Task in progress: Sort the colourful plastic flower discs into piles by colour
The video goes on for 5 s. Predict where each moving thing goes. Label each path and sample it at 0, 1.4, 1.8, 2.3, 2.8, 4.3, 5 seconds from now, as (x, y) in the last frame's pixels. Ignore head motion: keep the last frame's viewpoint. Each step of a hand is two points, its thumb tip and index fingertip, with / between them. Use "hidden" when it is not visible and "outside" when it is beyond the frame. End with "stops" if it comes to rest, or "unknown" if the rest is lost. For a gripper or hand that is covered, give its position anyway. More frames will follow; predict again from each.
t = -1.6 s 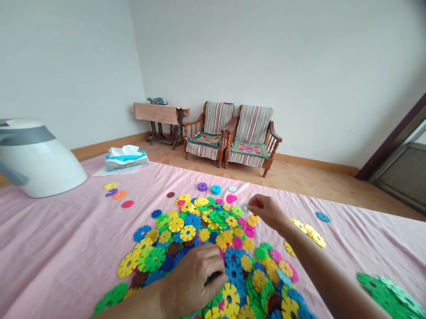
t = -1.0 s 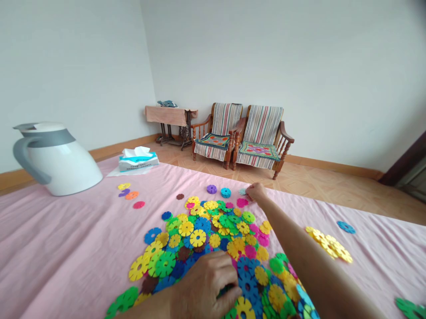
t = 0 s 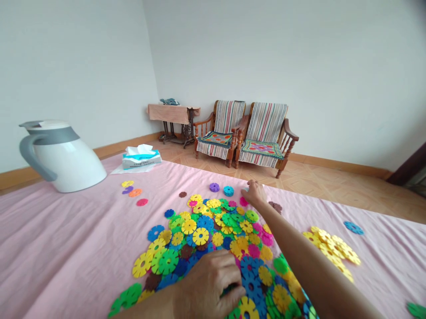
green flower disc: hidden hidden (295, 265) (295, 265) (295, 265) (295, 265) (298, 275)
left hand: (246, 291)/(237, 298) outside/(239, 282) (205, 278)/(234, 261) (218, 299)/(232, 269) (219, 299)/(231, 270) (216, 294)/(232, 270) (217, 292)/(232, 269)
right hand: (246, 190)/(247, 185) outside/(282, 293) outside/(230, 309) (304, 275)/(289, 260) (300, 283)/(300, 280) (300, 274)/(286, 256) (295, 281)/(295, 269)

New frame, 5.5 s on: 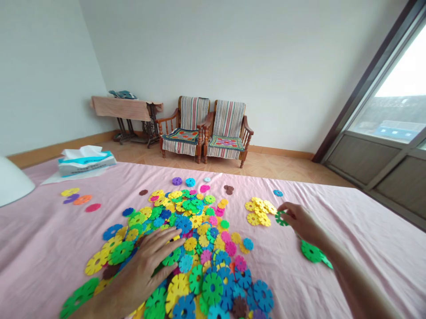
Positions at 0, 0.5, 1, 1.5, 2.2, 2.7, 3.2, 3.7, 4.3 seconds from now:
green flower disc: (282, 218) (301, 232) (301, 232) hidden hidden hidden hidden hidden hidden
blue flower disc: (262, 294) (262, 294) (259, 292) (253, 247) (242, 242) (242, 223) (280, 193) stops
right hand: (282, 216)/(277, 215) (292, 221)/(293, 226) (265, 316)/(253, 288) (253, 247)/(251, 246) (247, 244)/(249, 245) (249, 226)/(249, 228) (277, 192)/(283, 193) (281, 200)/(283, 198) (259, 253)/(254, 244)

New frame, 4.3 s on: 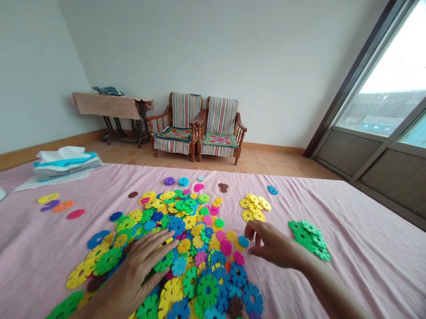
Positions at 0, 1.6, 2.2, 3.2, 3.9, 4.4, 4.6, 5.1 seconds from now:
left hand: (165, 268)/(177, 242) (167, 269)/(178, 241) outside outside/(225, 310) (201, 259)/(216, 242) (197, 260)/(208, 241) (190, 247)/(200, 237) (187, 241)/(197, 231)

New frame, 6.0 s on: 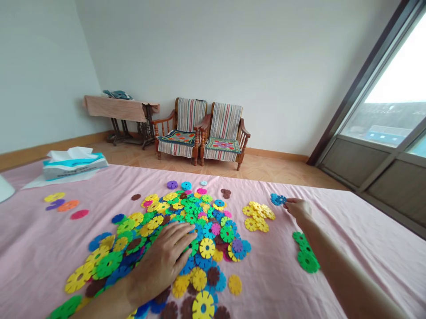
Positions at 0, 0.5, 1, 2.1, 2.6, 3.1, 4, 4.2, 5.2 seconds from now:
small light blue flower disc: (219, 216) (219, 216) hidden (214, 181) stops
blue flower disc: hidden hidden hidden hidden hidden (201, 248) (218, 252) (218, 252) (265, 218)
left hand: (188, 248)/(199, 236) (189, 248)/(201, 238) (189, 249)/(199, 239) (188, 250)/(199, 240) (190, 251)/(200, 241) (166, 237)/(182, 234) (166, 226)/(173, 229) stops
right hand: (285, 200)/(284, 201) (231, 224)/(227, 224) (213, 238)/(209, 228) (217, 181)/(217, 181) (218, 186)/(217, 186) (199, 253)/(189, 237) (229, 261)/(221, 252) (228, 261)/(220, 251) (262, 210)/(261, 213)

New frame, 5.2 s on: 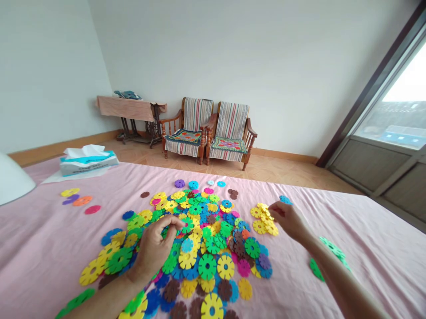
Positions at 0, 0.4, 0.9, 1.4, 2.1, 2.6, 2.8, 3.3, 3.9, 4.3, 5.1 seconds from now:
blue flower disc: (276, 221) (293, 210) (293, 210) (293, 210) hidden hidden hidden hidden hidden hidden hidden
blue flower disc: hidden hidden (230, 254) (228, 255) (286, 211) (293, 210) (295, 210) (295, 210) hidden hidden hidden
blue flower disc: hidden hidden hidden hidden (244, 227) (244, 227) (244, 227) (243, 233) (257, 219) (297, 202) (294, 207)
right hand: (271, 212)/(270, 215) (248, 264)/(236, 248) (241, 257)/(232, 248) (229, 263)/(231, 250) (288, 209)/(289, 210) (287, 208)/(285, 206) (253, 222)/(249, 219) (246, 234)/(246, 233) (260, 218)/(262, 223) (301, 203)/(301, 204) (231, 223)/(228, 214)

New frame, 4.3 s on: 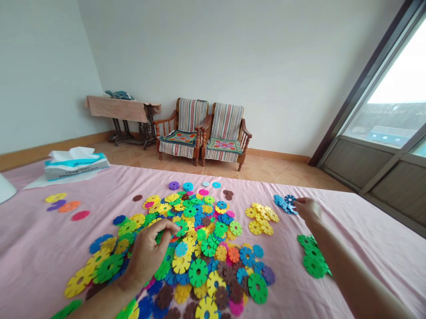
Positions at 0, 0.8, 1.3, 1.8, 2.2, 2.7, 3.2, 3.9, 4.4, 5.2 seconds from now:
blue flower disc: (226, 219) (226, 219) (222, 221) (271, 201) (285, 205) (285, 205) hidden hidden hidden hidden
blue flower disc: (222, 206) (222, 206) (222, 206) (222, 206) (222, 206) (222, 206) (219, 210) (281, 202) (283, 205) (283, 205)
right hand: (295, 202)/(294, 203) (226, 224)/(223, 216) (232, 226)/(229, 230) (277, 201)/(275, 204) (299, 203)/(297, 205) (236, 203)/(229, 199) (226, 213)/(222, 216) (284, 202)/(283, 203) (255, 210)/(250, 208) (224, 292)/(222, 283)

